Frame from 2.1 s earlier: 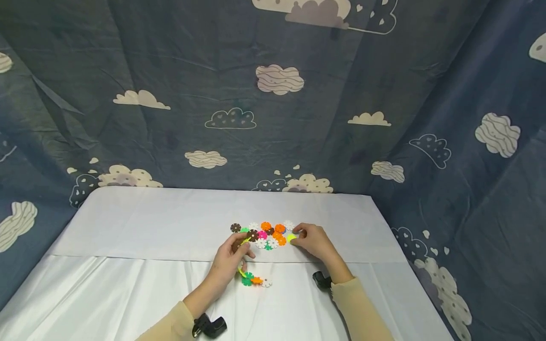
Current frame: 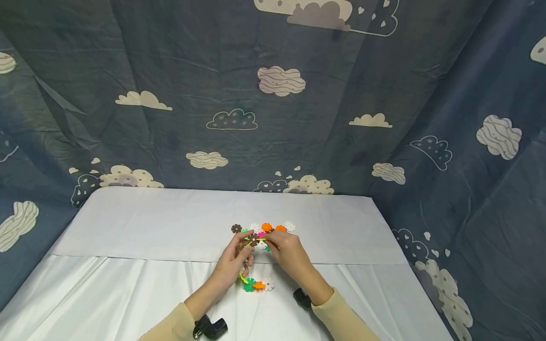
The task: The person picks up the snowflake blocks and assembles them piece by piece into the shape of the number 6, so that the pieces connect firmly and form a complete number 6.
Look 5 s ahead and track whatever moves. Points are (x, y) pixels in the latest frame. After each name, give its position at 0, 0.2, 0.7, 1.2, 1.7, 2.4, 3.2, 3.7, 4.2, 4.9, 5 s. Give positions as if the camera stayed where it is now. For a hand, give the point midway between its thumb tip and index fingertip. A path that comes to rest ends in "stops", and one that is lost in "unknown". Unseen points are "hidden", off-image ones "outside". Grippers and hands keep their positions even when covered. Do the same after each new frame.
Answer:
multicolored snowflake block chain: (244, 273) (245, 272) (242, 272) (240, 280) (238, 282) (238, 281) (239, 281) (238, 279) (242, 274) (257, 273) (257, 273)
yellow snowflake block: (262, 238) (262, 238) (259, 238) (257, 243) (256, 244) (256, 243) (253, 243) (250, 240) (243, 235) hidden hidden
orange snowflake block: (282, 242) (282, 242) (282, 242) (282, 241) (282, 239) (267, 241) (261, 242) (258, 238) (251, 230) (242, 234) (242, 234)
left hand: (261, 238) (261, 238) (258, 235) (258, 238) (258, 240) (259, 240) (257, 241) (254, 237) (248, 235) stops
right hand: (271, 240) (271, 240) (299, 217) (291, 240) (291, 243) (275, 244) (269, 244) (281, 275) (282, 260) (283, 244) (283, 245)

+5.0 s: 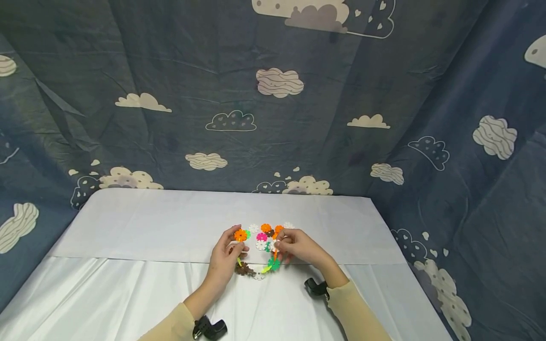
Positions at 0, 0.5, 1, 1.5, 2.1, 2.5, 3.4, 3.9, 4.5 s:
multicolored snowflake block chain: (256, 274) (256, 274) (256, 274) (257, 277) (255, 281) (253, 286) (252, 292) (251, 292) (256, 288)
white snowflake block: (288, 225) (288, 225) (288, 225) (289, 227) (273, 230) (261, 236) (255, 239) stops
right hand: (282, 245) (295, 232) (299, 221) (300, 230) (283, 231) (272, 235) (265, 241) (263, 241) (281, 222)

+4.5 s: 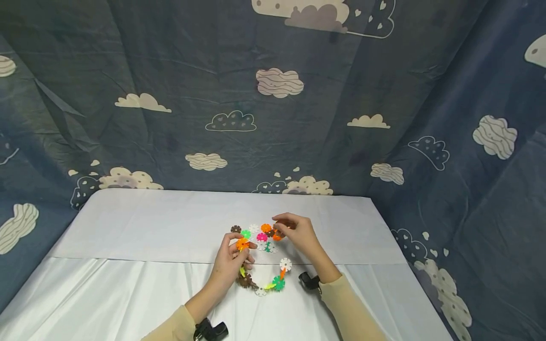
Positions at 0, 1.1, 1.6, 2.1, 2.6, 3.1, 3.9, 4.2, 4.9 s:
orange snowflake block: (278, 229) (280, 228) (271, 228) (260, 234) (259, 236) stops
right hand: (281, 222) (287, 228) (280, 227) (270, 234) (268, 236) (267, 238) (267, 239) (265, 240) (264, 230)

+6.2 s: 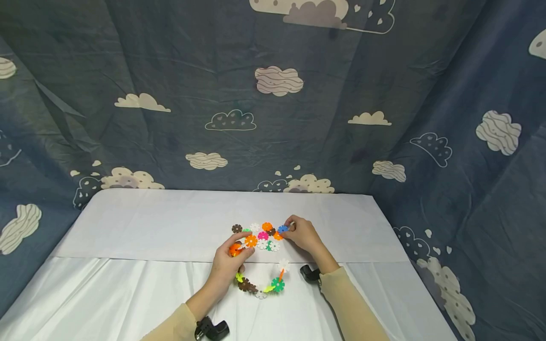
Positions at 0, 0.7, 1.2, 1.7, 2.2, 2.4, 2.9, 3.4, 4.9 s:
multicolored snowflake block chain: (257, 292) (256, 289) (256, 289) (256, 291) (256, 287) (257, 287) (258, 286) (258, 287) (258, 277)
blue snowflake block: (282, 229) (267, 229) (258, 235) (256, 239) stops
orange snowflake block: (278, 236) (278, 236) (278, 236) (278, 236) (278, 236) (278, 236) (278, 233) (281, 232) (262, 240)
right hand: (290, 230) (276, 233) (268, 239) (263, 240) (281, 219) (291, 215) (286, 234) (288, 233) (272, 243)

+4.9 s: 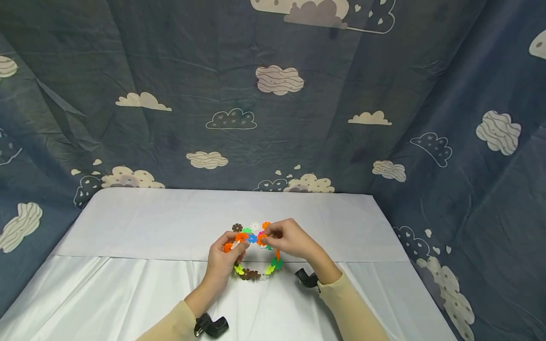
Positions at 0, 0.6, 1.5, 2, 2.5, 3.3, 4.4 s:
orange snowflake block: (241, 237) (243, 238) (241, 237) (233, 235) (230, 239) stops
blue snowflake block: (253, 238) (254, 239) (251, 238) (243, 233) stops
orange snowflake block: (262, 239) (262, 239) (261, 237) (251, 232) stops
orange snowflake block: (266, 224) (266, 224) (266, 224) (266, 224) (269, 225) (261, 229) (257, 235)
left hand: (256, 239) (257, 240) (254, 240) (251, 232) (255, 233) stops
right hand: (272, 242) (272, 241) (270, 229) (284, 227) (276, 226) (270, 233) (263, 238)

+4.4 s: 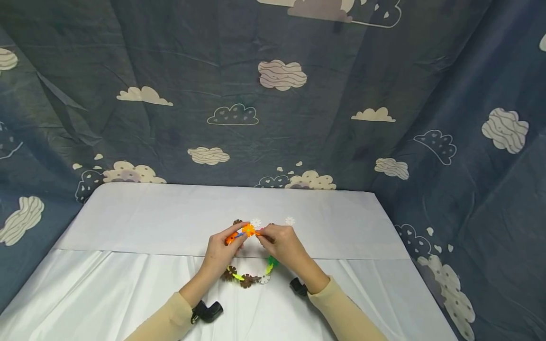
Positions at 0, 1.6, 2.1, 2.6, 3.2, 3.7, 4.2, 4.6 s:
multicolored snowflake block chain: (258, 279) (254, 274) (259, 279) (257, 271) (257, 273) (259, 265) (260, 252) (260, 251)

